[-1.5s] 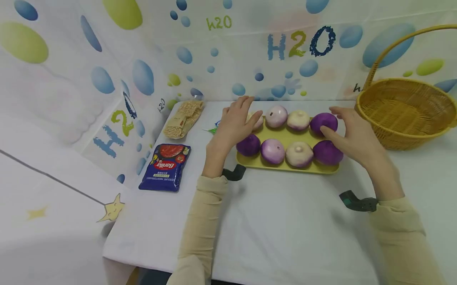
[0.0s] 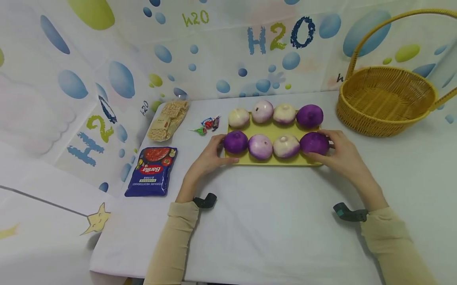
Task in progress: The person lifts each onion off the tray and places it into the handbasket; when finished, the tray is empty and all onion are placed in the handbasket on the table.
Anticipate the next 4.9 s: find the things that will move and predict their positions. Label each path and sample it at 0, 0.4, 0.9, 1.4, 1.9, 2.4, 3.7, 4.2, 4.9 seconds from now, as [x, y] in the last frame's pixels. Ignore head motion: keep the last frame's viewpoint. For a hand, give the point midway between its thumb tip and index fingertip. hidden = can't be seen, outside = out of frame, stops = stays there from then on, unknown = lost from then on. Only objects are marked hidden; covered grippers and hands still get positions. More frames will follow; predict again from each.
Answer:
dark purple onion: [314, 144] [328, 130] [379, 98] [370, 112] stops
white and purple onion: [286, 146] [286, 146] [286, 146] [286, 146] [286, 146] [286, 146] [310, 122] [363, 90] [359, 96]
right hand: [308, 144] [325, 129] [374, 96] [375, 101] [315, 112] [281, 143] [307, 120] [361, 87] [366, 88]

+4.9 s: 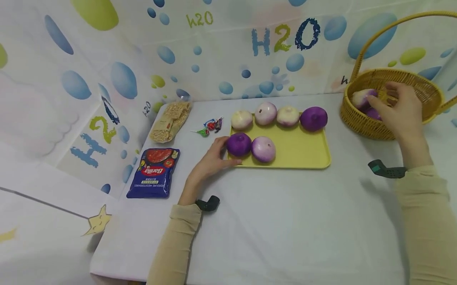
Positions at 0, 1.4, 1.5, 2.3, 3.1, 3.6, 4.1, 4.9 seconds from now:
white and purple onion: [365, 99] [413, 98] stops
pale lilac onion: [264, 150] [266, 144] [273, 135] [354, 90] [361, 99] [375, 86] stops
dark purple onion: [239, 145] [239, 145] [239, 145] [239, 145] [239, 145] [239, 145] [238, 145] [245, 133]
right hand: [372, 91] [259, 144] [266, 135] [350, 89] [365, 90] [293, 111] [238, 138] [240, 132]

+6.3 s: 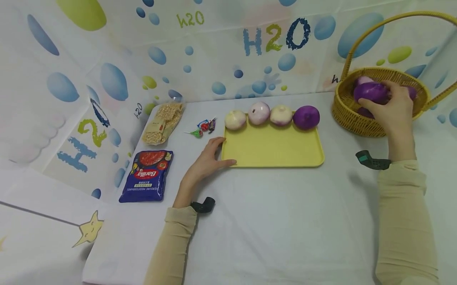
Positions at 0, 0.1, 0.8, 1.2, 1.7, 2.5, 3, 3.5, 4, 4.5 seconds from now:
dark purple onion: [371, 93] [369, 96] [340, 100] stops
dark purple onion: [306, 117] [306, 117] [306, 117] [306, 116] [344, 89] [338, 112] stops
white and purple onion: [281, 116] [281, 116] [281, 116] [281, 116] [281, 116] [281, 116] [272, 113] [274, 111] [323, 92] [359, 94]
right hand: [367, 90] [367, 90] [305, 104] [298, 114] [338, 86] [316, 90] [268, 110] [269, 110] [319, 90] [356, 92]

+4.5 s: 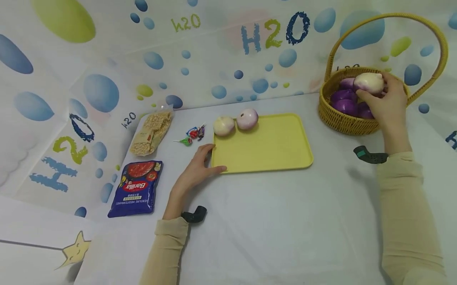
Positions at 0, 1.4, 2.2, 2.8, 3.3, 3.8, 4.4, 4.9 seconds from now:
white and purple onion: [368, 84] [363, 97] stops
pale lilac onion with dark spot: [247, 120] [243, 121] [277, 105] [353, 90] [341, 90] [333, 96] stops
right hand: [364, 82] [234, 118] [270, 102] [346, 85] [347, 87] [331, 82] [221, 120] [208, 128]

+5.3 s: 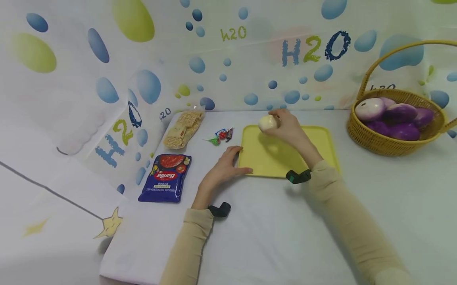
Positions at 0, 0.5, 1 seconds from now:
small white onion: [268, 123] [330, 109] [398, 108]
right hand: [261, 122] [324, 105] [391, 105]

